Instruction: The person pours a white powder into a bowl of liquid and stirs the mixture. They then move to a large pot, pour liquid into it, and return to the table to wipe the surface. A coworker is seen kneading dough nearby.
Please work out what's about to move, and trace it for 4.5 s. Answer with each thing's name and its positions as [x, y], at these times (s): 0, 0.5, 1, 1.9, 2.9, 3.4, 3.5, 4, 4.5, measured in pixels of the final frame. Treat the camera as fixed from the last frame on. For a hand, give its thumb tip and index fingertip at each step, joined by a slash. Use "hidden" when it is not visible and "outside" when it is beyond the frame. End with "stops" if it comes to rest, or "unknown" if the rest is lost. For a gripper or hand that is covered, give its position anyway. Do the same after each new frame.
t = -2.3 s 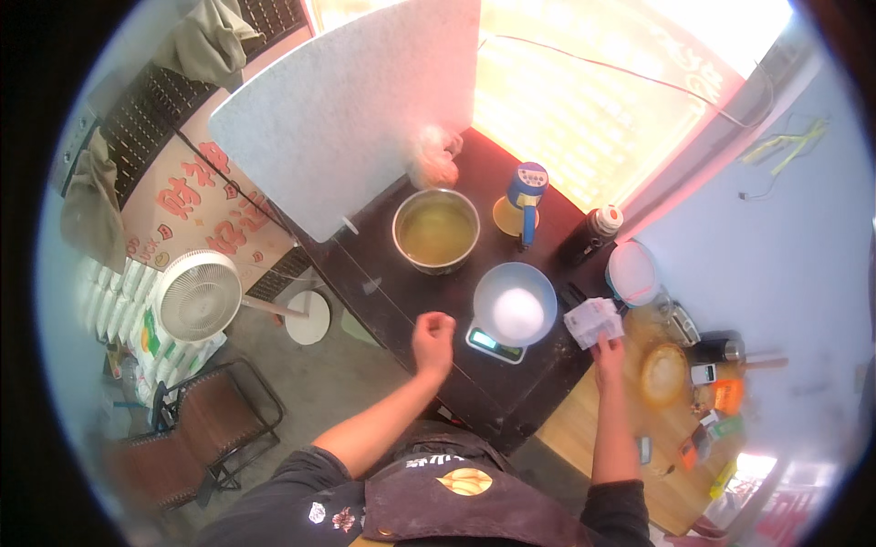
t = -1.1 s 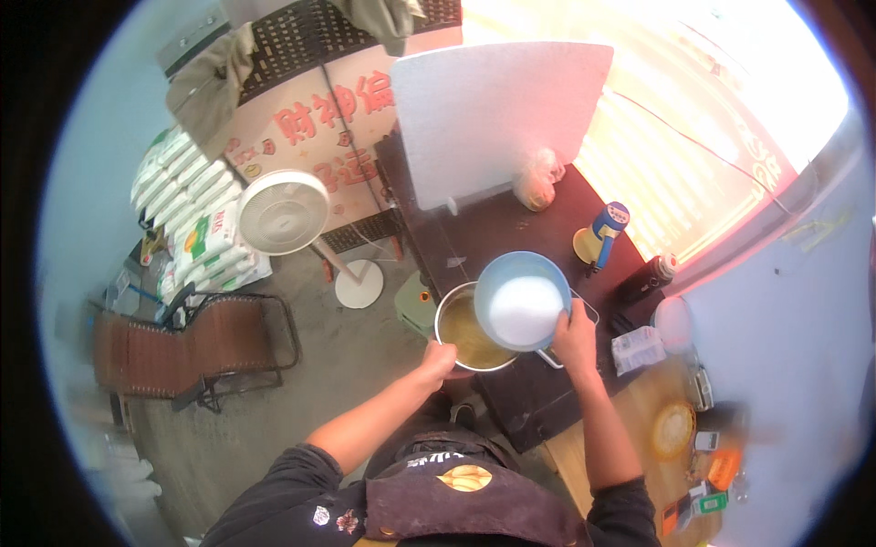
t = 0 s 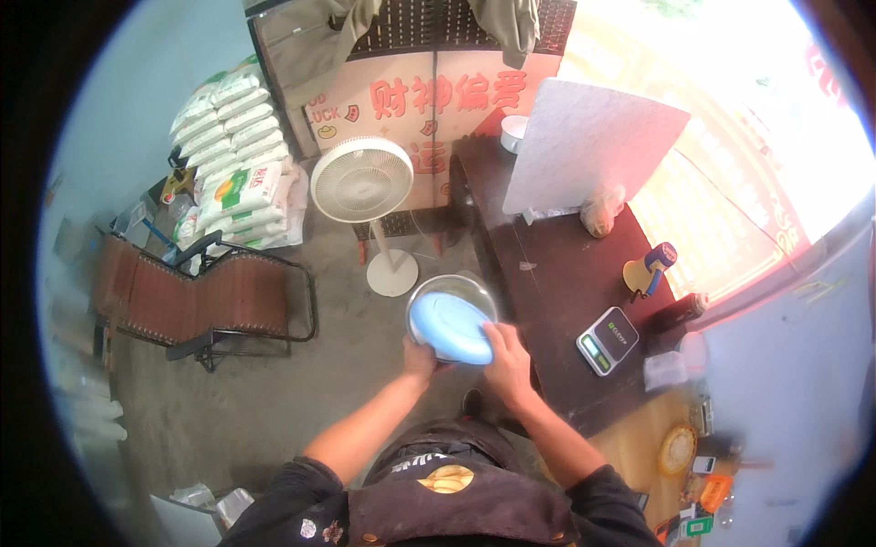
stainless steel mixing bowl: [453, 304] [412, 305] [393, 311] [225, 370] [127, 406] [104, 430] [99, 429] [87, 446] hidden
light blue plastic bowl: [452, 328] [577, 274] [577, 274] hidden hidden hidden hidden hidden hidden
left hand: [432, 338]/[438, 328] [399, 337]/[401, 336] [381, 348]/[382, 344] [238, 402]/[231, 397] [141, 423]/[143, 423] [115, 441]/[119, 444] [110, 441]/[113, 445] [96, 455]/[99, 457] unknown
right hand: [492, 350]/[488, 324] [558, 327]/[565, 323] [581, 375]/[599, 365] [248, 384]/[229, 379] [144, 411]/[145, 418] [118, 426]/[120, 431] [112, 433]/[114, 440] [97, 442]/[98, 446] [94, 464]/[97, 469]

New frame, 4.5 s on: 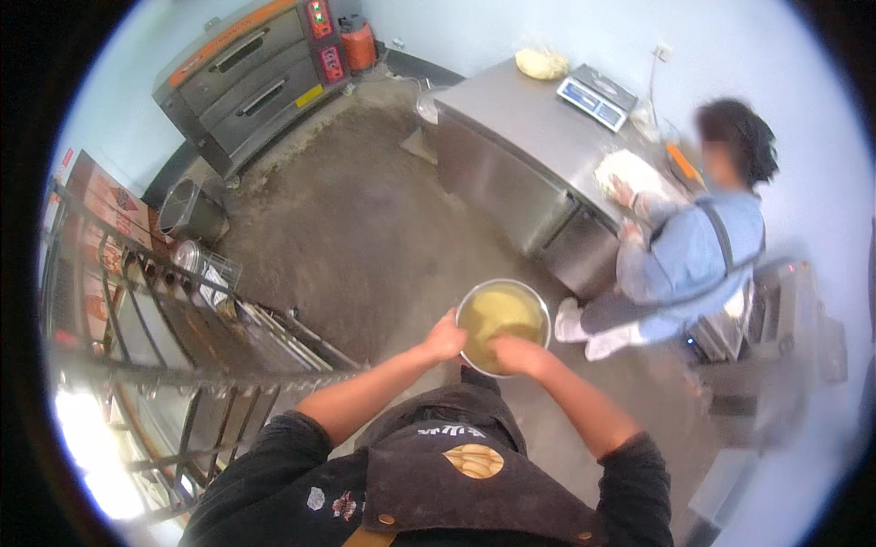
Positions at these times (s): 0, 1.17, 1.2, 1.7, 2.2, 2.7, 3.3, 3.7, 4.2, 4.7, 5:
stainless steel mixing bowl: [502, 327] [557, 122] [557, 121] [576, 123] [622, 142] [644, 133] [653, 136] [651, 140] [648, 144] [643, 141] [640, 145]
left hand: [464, 334]/[467, 320] [537, 115]/[540, 117] [539, 113]/[543, 115] [559, 114]/[564, 114] [608, 131]/[608, 131] [630, 128]/[628, 124] [637, 134]/[634, 129] [636, 138]/[632, 132] [630, 143]/[629, 131] [632, 136]/[630, 135] [626, 139]/[624, 136]
right hand: [495, 361]/[485, 348] [543, 150]/[543, 149] [540, 151]/[540, 151] [557, 145]/[551, 143] [599, 151]/[595, 147] [622, 142]/[620, 140] [637, 139]/[638, 139] [637, 149]/[633, 147] [635, 146]/[634, 143] stops

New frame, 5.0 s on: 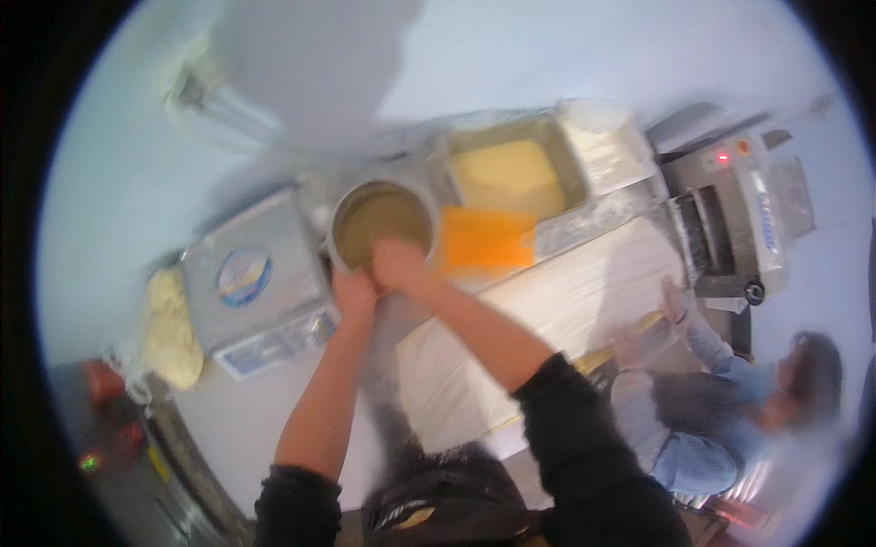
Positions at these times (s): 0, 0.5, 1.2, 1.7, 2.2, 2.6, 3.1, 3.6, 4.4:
right hand: [376, 269]/[379, 255] [384, 269]/[382, 250] [383, 266]/[375, 261] [392, 270]/[386, 258] [387, 255]/[381, 247] [420, 268]/[414, 266] [414, 252]/[412, 246] [401, 238]/[400, 226] [382, 240]/[371, 216]

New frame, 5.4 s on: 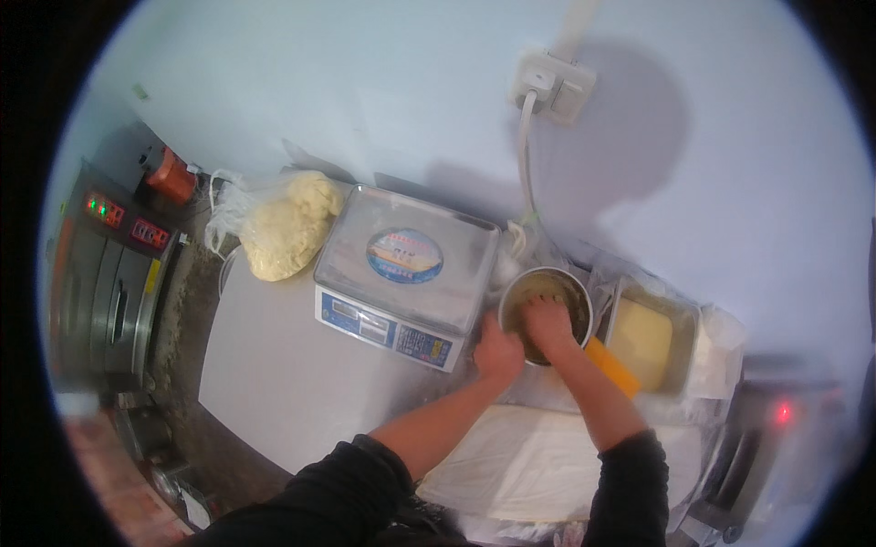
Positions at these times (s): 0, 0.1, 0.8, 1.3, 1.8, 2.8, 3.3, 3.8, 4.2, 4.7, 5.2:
left hand: [509, 333]/[495, 311] [509, 331]/[496, 309] [510, 335]/[495, 312] [510, 332]/[496, 311] [511, 330]/[499, 309] [510, 332]/[497, 310] [511, 331]/[496, 308] [511, 333]/[497, 313] [512, 329]/[496, 309] [517, 361]/[491, 345] [436, 378]/[437, 371]
right hand: [532, 323]/[532, 314] [541, 330]/[541, 323] [520, 340]/[516, 325] [524, 340]/[522, 329] [522, 331]/[519, 320] [528, 335]/[526, 317] [528, 328]/[529, 306] [533, 323]/[535, 314] [525, 323]/[524, 310] [545, 316]/[553, 310] [539, 317]/[575, 291]

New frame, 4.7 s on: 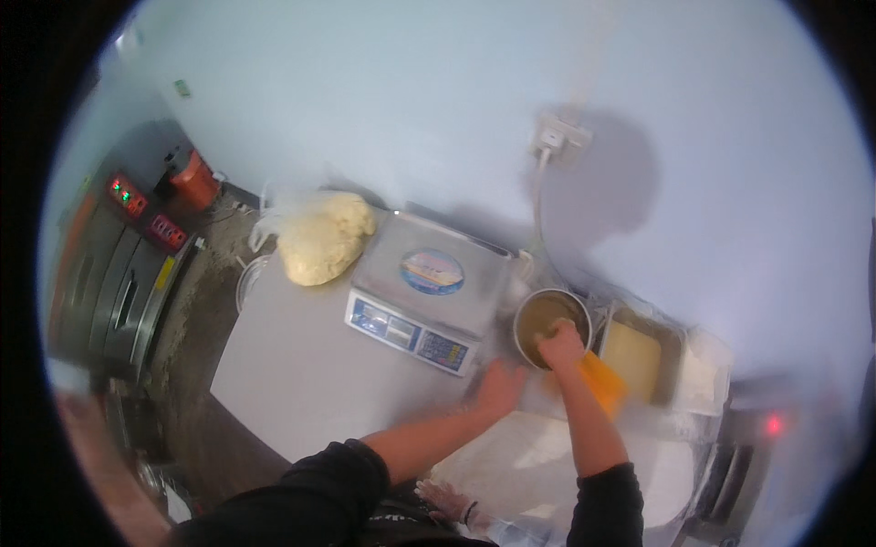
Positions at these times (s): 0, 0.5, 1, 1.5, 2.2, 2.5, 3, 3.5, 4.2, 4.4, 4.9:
left hand: [521, 370]/[498, 358] [452, 380]/[451, 377] [452, 375]/[447, 361] [316, 436]/[324, 440] [251, 464]/[254, 465] [260, 475]/[259, 479] [263, 473]/[267, 473] [270, 501]/[274, 502] [214, 480]/[219, 479] [201, 486]/[207, 485] [187, 478]/[195, 482]
right hand: [547, 333]/[554, 329] [543, 327]/[573, 307] [503, 376]/[499, 343] [478, 495]/[472, 491] [476, 473]/[472, 469] [474, 478]/[468, 473] [452, 474]/[438, 471] [405, 434]/[403, 434] [433, 408]/[446, 403] [356, 367]/[357, 343] [272, 302]/[281, 296]

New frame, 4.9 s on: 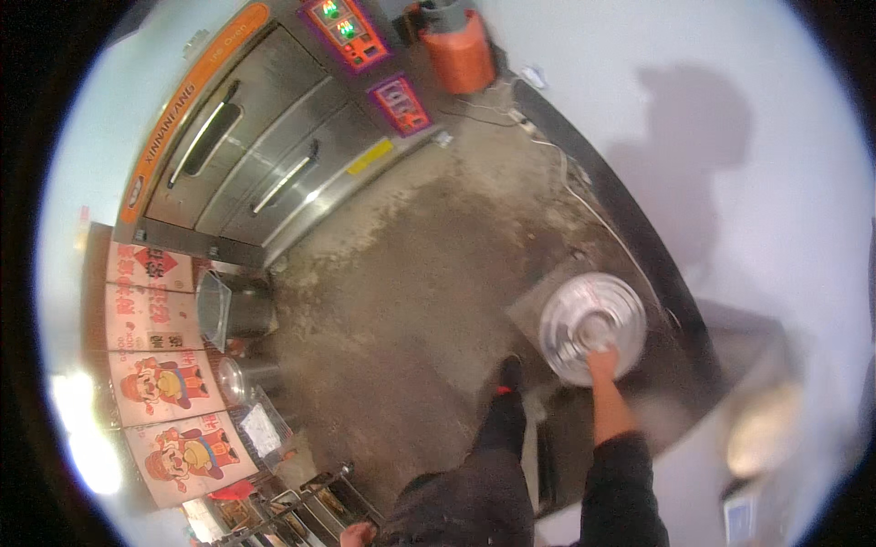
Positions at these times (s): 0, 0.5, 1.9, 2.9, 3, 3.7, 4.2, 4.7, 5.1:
large round steel pot lid: [593, 330] [594, 333] [184, 412] hidden hidden hidden hidden hidden hidden
left hand: [362, 520]/[371, 522] [359, 493]/[363, 496] [189, 437]/[196, 435] unknown
right hand: [593, 346]/[604, 340] [597, 327]/[610, 325] [201, 382]/[201, 381] [226, 435]/[228, 434] [225, 438]/[228, 435] [234, 408]/[238, 403] [241, 370]/[245, 368] [246, 380]/[247, 374] [241, 388]/[244, 383]

